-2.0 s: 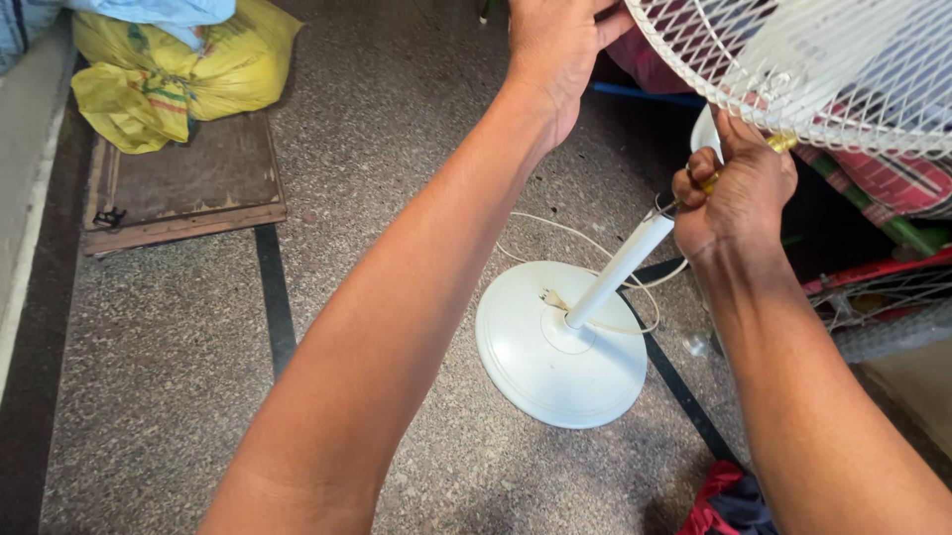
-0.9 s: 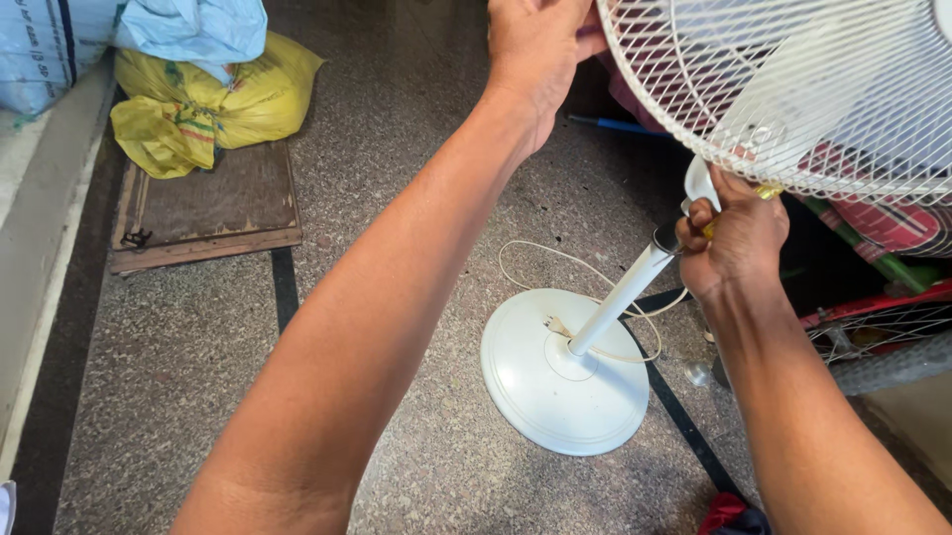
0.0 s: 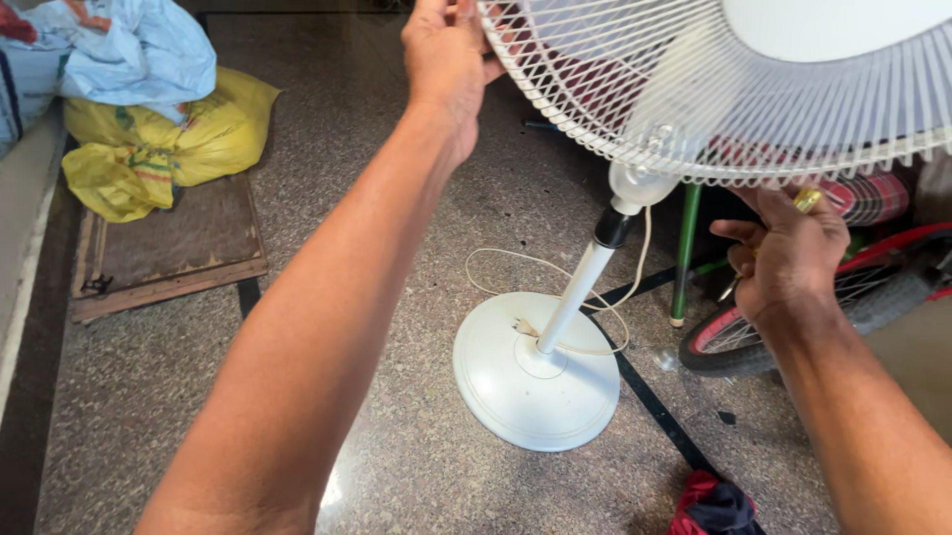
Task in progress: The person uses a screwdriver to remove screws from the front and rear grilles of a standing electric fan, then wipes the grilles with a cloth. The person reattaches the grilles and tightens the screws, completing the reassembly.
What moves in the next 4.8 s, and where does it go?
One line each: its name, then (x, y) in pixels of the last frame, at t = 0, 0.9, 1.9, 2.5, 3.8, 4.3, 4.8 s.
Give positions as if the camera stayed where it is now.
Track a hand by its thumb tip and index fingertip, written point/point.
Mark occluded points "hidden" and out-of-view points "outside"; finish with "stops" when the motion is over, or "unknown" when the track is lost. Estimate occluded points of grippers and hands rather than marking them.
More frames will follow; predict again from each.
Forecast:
white pedestal fan: (729, 97) (647, 74) (658, 61) (641, 75) (666, 70) stops
yellow-handled screwdriver: (796, 213) outside outside outside outside hidden outside
right hand: (769, 190)/(767, 185) outside outside unknown

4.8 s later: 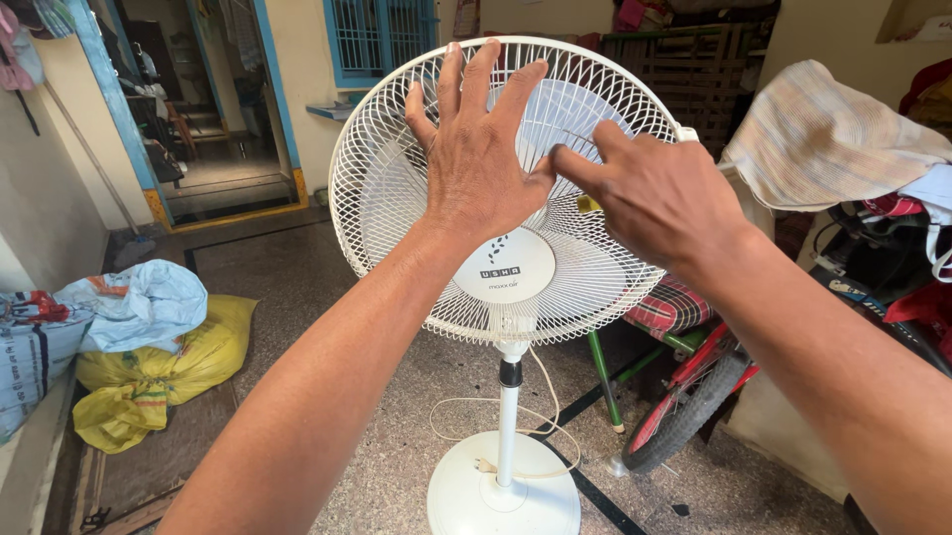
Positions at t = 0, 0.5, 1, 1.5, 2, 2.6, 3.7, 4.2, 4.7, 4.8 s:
white pedestal fan: (506, 279) (504, 278) (499, 271) (489, 273) (482, 265) (432, 262) (453, 266) (453, 266) (484, 279) (499, 285)
yellow-handled screwdriver: (589, 204) (636, 237) (642, 239) (737, 160) (746, 118) (703, 317) outside (789, 373) (738, 116) (727, 119)
red and dark gray cloth: outside outside outside outside outside outside outside (725, 439) (737, 298) (725, 294)
left hand: (545, 168)/(537, 66) (549, 139)/(541, 69) (562, 123)/(538, 61) (573, 87)/(547, 14) (616, 70)/(600, 16) (655, 262)/(659, 239) outside (746, 371)/(761, 368) unknown
right hand: (596, 189)/(565, 153) (646, 228)/(602, 164) (648, 246)/(622, 166) (701, 151)/(697, 136) (697, 109)/(692, 107) (680, 310)/(685, 311) outside (777, 367)/(774, 355) (709, 122)/(724, 96) (686, 127)/(697, 106)

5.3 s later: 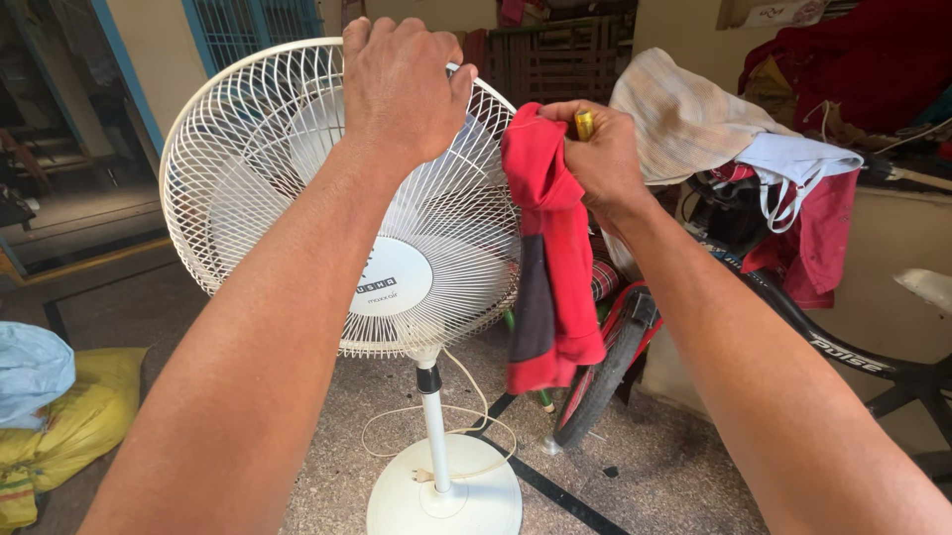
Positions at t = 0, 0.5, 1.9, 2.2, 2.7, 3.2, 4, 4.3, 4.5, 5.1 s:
yellow-handled screwdriver: (585, 123) (581, 124) (572, 117) (575, 134) (562, 147) (575, 130) (559, 129) (589, 181) (598, 170) (590, 206)
red and dark gray cloth: (552, 250) (542, 258) (595, 264) (572, 239) (609, 264) (603, 251) (594, 256) (600, 294) (596, 274) (590, 322)
left hand: (471, 69)/(452, 60) (472, 71)/(457, 65) (500, 96)/(465, 51) (501, 97)/(464, 52) (495, 95)/(459, 50) (492, 93)/(457, 47) (494, 96)/(458, 51) (489, 94)/(455, 49) (488, 93)/(456, 48) (483, 89)/(450, 43)
right hand: (536, 136)/(534, 120) (535, 138)/(532, 126) (540, 127)/(531, 105) (537, 133)/(533, 116) (563, 153)/(557, 116) (540, 126)/(542, 109) (546, 139)/(537, 110) (558, 177)/(556, 156) (559, 166)/(559, 150) (559, 204)/(552, 189)

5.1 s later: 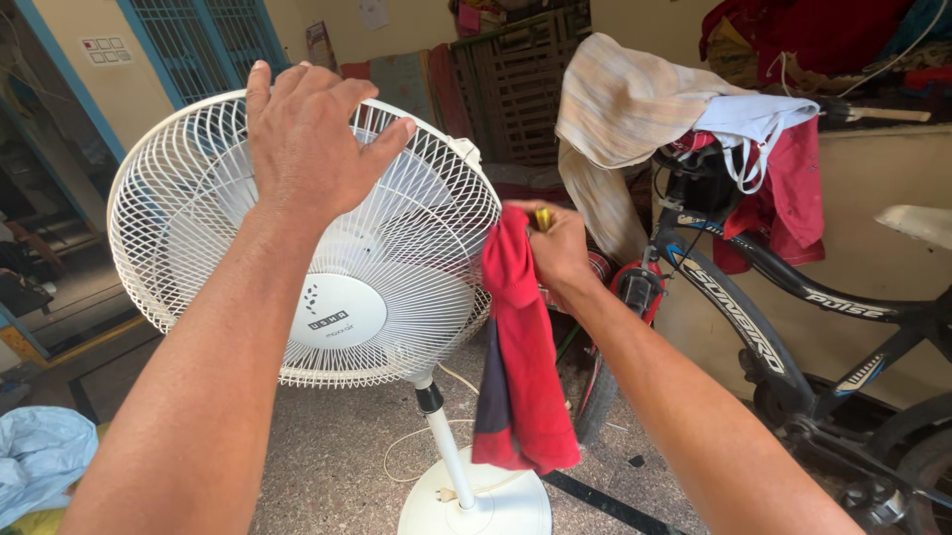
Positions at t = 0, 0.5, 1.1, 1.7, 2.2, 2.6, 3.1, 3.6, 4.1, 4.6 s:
white pedestal fan: (336, 321) (340, 318) (335, 310) (338, 314) (337, 318) (339, 319) (340, 320) (356, 324) (366, 323) (365, 322)
yellow-handled screwdriver: (541, 218) (540, 199) (531, 270) (467, 267) (411, 353) (464, 275) (435, 350) (436, 359) (486, 316) (443, 369)
red and dark gray cloth: (519, 342) (537, 287) (494, 368) (467, 371) (509, 327) (469, 350) (477, 347) (486, 368) (493, 370) (477, 370)
left hand: (404, 129)/(367, 92) (420, 145)/(365, 73) (424, 165)/(367, 79) (426, 168)/(368, 86) (424, 170)/(368, 87) (424, 169)/(367, 89) (423, 169)/(367, 89) (442, 258)/(424, 137) (443, 256)/(427, 158) (432, 270)/(430, 178)
right hand: (511, 222)/(501, 208) (520, 201)/(511, 176) (515, 274)/(507, 253) (473, 265)/(461, 227) (418, 336)/(397, 277) (465, 272)/(486, 205) (439, 338)/(434, 278) (442, 348)/(439, 284) (489, 322)/(510, 256) (446, 358)/(449, 296)

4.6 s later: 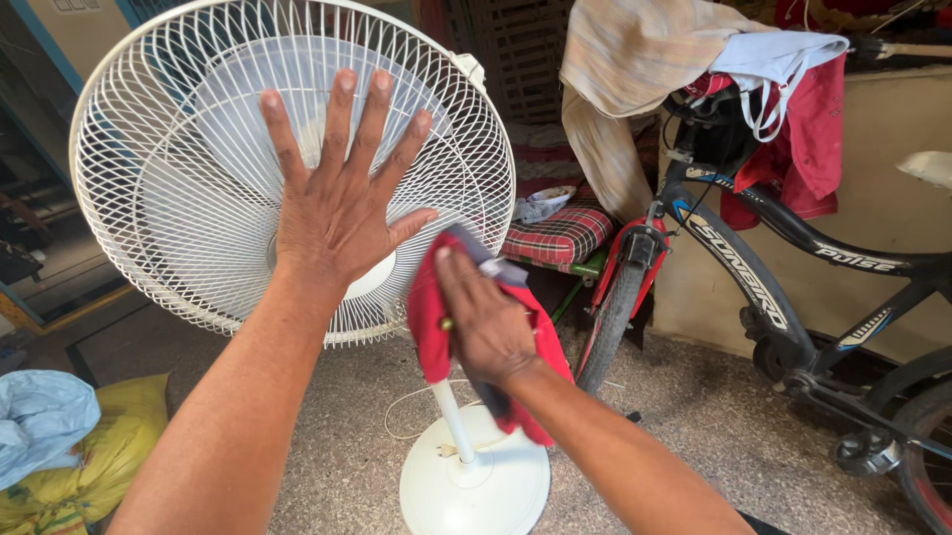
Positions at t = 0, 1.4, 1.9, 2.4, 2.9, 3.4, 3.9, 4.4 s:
yellow-handled screwdriver: (448, 324) (351, 234) (334, 222) (324, 155) hidden hidden hidden (508, 313)
red and dark gray cloth: (483, 324) (398, 237) (375, 243) (296, 235) (429, 322) (369, 346) (471, 355) (510, 368)
left hand: (434, 220)/(429, 116) (228, 116)/(174, 49) (202, 128)/(144, 84) (204, 144)/(149, 102) (199, 194)/(110, 168) (201, 193)/(119, 164) (199, 222)/(106, 196) (258, 283)/(151, 294)
right hand: (451, 313)/(453, 248) (349, 221)/(268, 147) (327, 209)/(244, 144) (329, 152)/(246, 66) (390, 320)/(347, 309) (363, 282)/(313, 246) (464, 308)/(435, 260) (514, 316)/(491, 258)

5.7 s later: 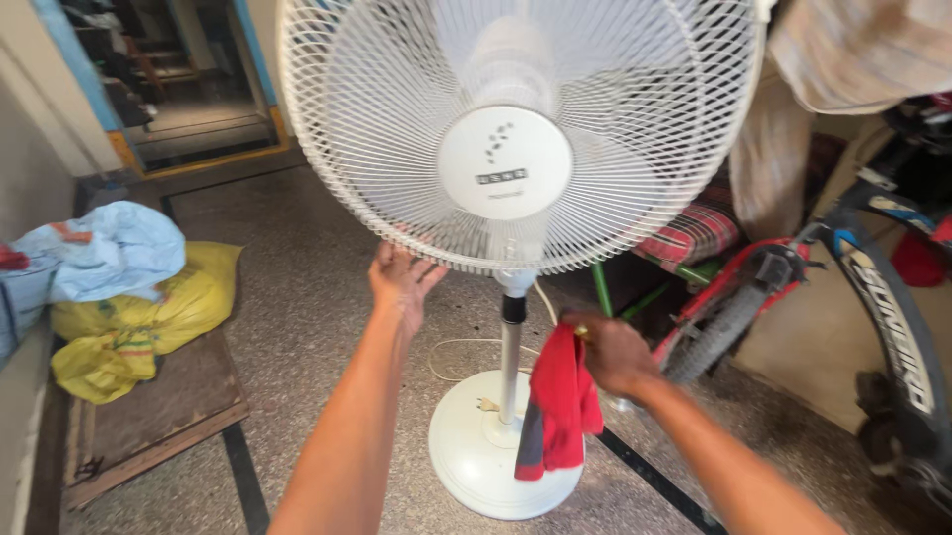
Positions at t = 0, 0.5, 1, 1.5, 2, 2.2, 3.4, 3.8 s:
white pedestal fan: (503, 178) (538, 189) (551, 195) (573, 197) (577, 193) (575, 195) (560, 201) (561, 199)
yellow-handled screwdriver: (582, 331) (704, 250) outside outside outside outside hidden hidden
red and dark gray cloth: (558, 401) (504, 480) stops
left hand: (405, 242)/(410, 229) (342, 181)/(361, 173) (341, 129)/(364, 127) (360, 107)/(376, 97) (363, 102)/(376, 100) (357, 100)/(365, 105) (466, 269)/(463, 253) (457, 265)/(460, 262)
right hand: (594, 338)/(571, 307) (692, 224)/(701, 212) outside outside outside outside outside unknown

